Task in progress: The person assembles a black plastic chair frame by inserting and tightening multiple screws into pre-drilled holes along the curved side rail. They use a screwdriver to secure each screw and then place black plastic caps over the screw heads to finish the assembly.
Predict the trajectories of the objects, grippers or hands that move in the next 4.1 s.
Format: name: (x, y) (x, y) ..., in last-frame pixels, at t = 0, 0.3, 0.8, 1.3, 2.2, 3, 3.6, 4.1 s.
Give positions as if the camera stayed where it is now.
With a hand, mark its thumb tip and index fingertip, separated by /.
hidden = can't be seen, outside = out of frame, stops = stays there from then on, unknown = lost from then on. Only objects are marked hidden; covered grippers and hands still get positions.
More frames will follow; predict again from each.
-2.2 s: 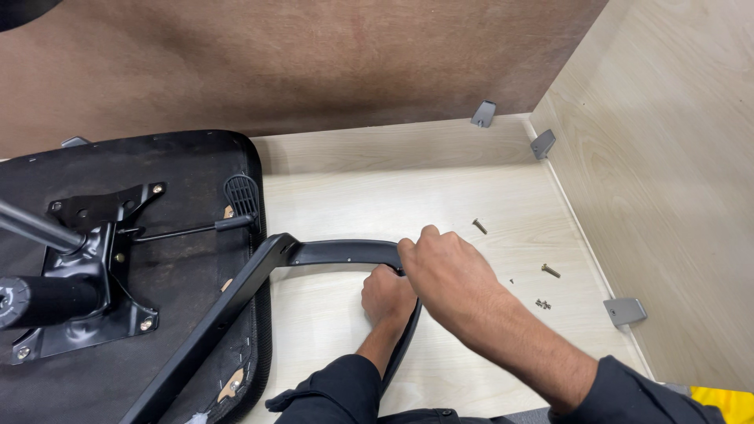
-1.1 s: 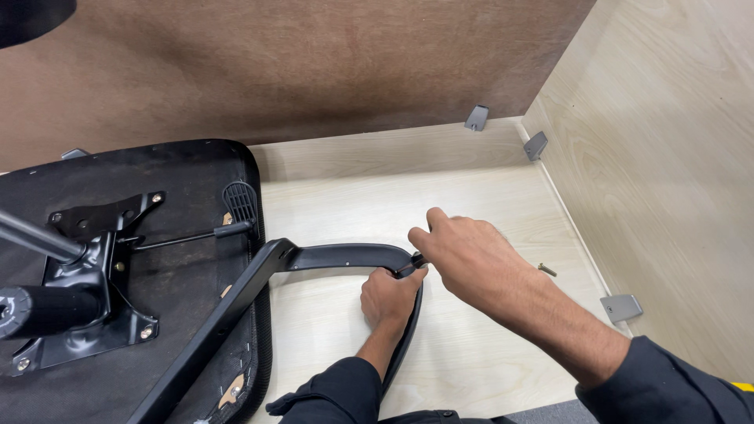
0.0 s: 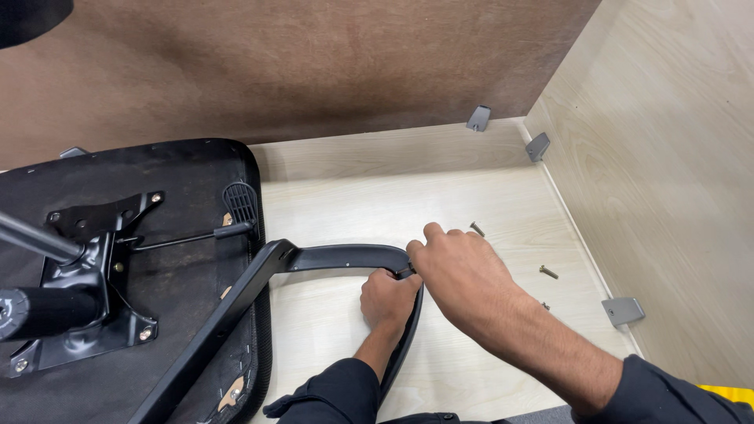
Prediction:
black-handled screwdriver: (412, 266) (412, 268) (415, 264) (421, 266) (429, 262) (436, 255) (441, 259) (425, 254)
left hand: (423, 276)/(407, 289) (425, 275)/(407, 292) (430, 273)/(408, 289) (421, 273)/(409, 288) (427, 273)/(410, 290) (412, 272)/(407, 281) (391, 275)/(400, 287) (394, 273)/(401, 287)
right hand: (440, 267)/(431, 255) (437, 265)/(433, 253) (440, 262)/(422, 246) (436, 261)/(440, 259) (434, 264)/(449, 262) (431, 265)/(435, 237) (440, 264)/(448, 240) (424, 262)/(424, 228)

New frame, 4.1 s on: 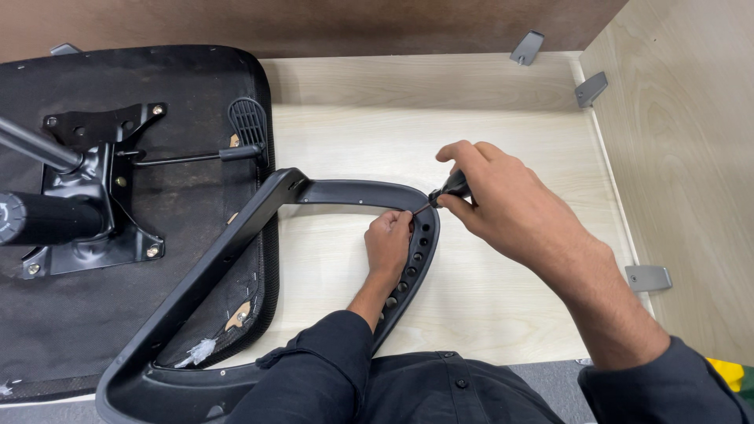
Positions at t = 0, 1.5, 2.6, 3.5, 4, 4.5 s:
black-handled screwdriver: (448, 191) (424, 171) (429, 184) (425, 191) (422, 195) (431, 192)
left hand: (407, 213)/(414, 227) (406, 215)/(414, 228) (423, 216)/(415, 228) (448, 210)/(419, 235) stops
right hand: (447, 198)/(450, 163) (419, 177)/(437, 161) (428, 184)/(451, 183) (436, 188)/(441, 182) (430, 185)/(438, 184) (439, 195)/(457, 190)

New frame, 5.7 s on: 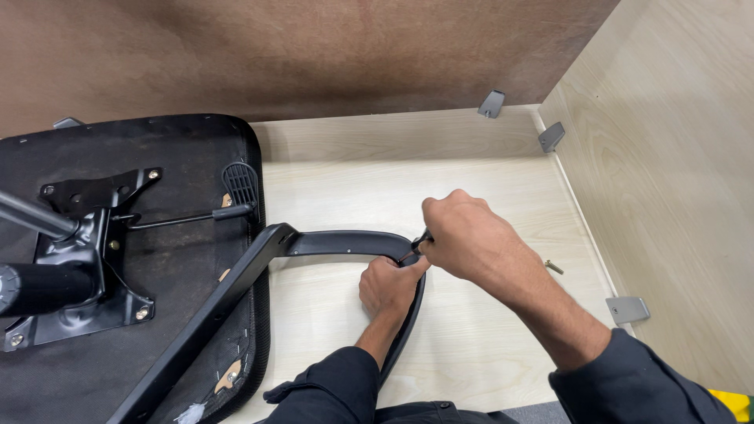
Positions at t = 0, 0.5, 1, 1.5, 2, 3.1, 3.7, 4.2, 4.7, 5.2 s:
black-handled screwdriver: (422, 240) (424, 240) (455, 252) (455, 256) (458, 269) (412, 235) (414, 234) (413, 236) (418, 242) (440, 245)
black plastic chair armrest frame: (342, 241) (346, 240) (350, 239) (346, 234) (346, 233) (341, 233) (341, 234) (339, 236) (341, 234) (346, 206)
left hand: (434, 257)/(407, 280) (432, 259)/(413, 281) (419, 280)/(410, 286) (414, 270)/(408, 281) (447, 283)/(407, 287) (422, 271)/(406, 274) (431, 274)/(408, 275) (421, 286)/(397, 296) (405, 291)/(396, 304) (411, 250)/(410, 260)
right hand: (433, 243)/(446, 237) (431, 243)/(439, 233) (465, 262)/(472, 241) (464, 271)/(474, 250) (465, 286)/(481, 287) (409, 258)/(432, 247) (409, 257)/(425, 251) (409, 257)/(426, 250) (415, 264)/(427, 255) (442, 264)/(451, 246)

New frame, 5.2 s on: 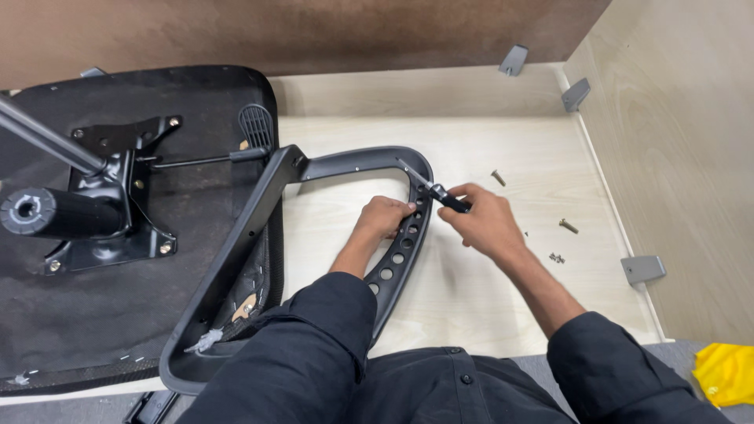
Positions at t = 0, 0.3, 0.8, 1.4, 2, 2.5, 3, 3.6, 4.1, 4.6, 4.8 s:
black-handled screwdriver: (443, 196) (467, 201) (448, 189) (416, 198) (420, 187) (421, 193) (432, 190) (434, 191) (436, 192) (429, 188) (431, 188)
left hand: (415, 206)/(414, 216) (414, 231)/(410, 223) (410, 248)/(408, 233) (411, 248)/(408, 234) (411, 232)/(405, 226) (413, 233)/(410, 230) stops
right hand: (443, 213)/(454, 199) (483, 219)/(483, 194) (448, 187)/(461, 153) (410, 209)/(407, 179) (403, 194)/(405, 171) (410, 206)/(408, 180) (426, 204)/(431, 182) (425, 205)/(431, 182) (422, 210)/(428, 178) (427, 206)/(421, 168) (425, 208)/(428, 171)

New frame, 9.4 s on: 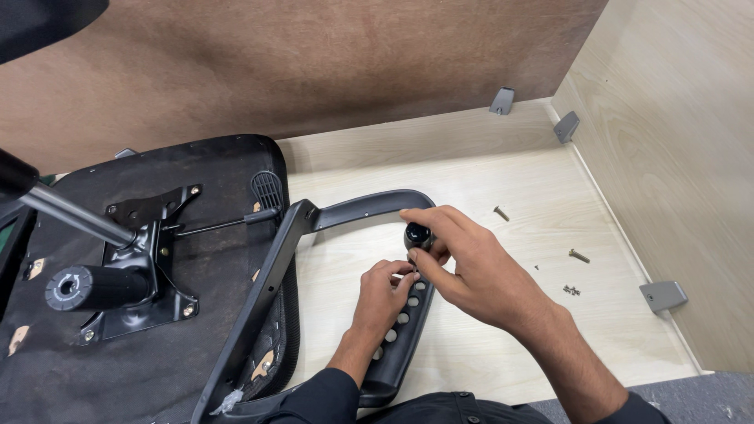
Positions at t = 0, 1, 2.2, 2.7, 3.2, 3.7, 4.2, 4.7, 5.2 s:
black-handled screwdriver: (417, 237) (426, 237) (428, 233) (429, 248) (401, 273) (380, 283) (363, 291) (366, 292) (368, 285)
black plastic chair armrest frame: (362, 206) (361, 208) (342, 203) (349, 203) (345, 203) (340, 206) (341, 201) (346, 196) (348, 196)
left hand: (418, 276)/(415, 269) (394, 320)/(394, 318) (401, 297)/(386, 314) (390, 277)/(397, 296) (367, 326)/(375, 322) (370, 327)/(373, 318) (367, 322)/(366, 312) (373, 320)/(369, 316) (374, 320)/(371, 318)
right hand: (416, 256)/(408, 220) (413, 253)/(419, 224) (435, 230)/(444, 202) (435, 242)/(443, 216) (397, 273)/(401, 245) (374, 287)/(377, 255) (356, 310)/(351, 276) (365, 311)/(353, 277) (372, 303)/(357, 271)

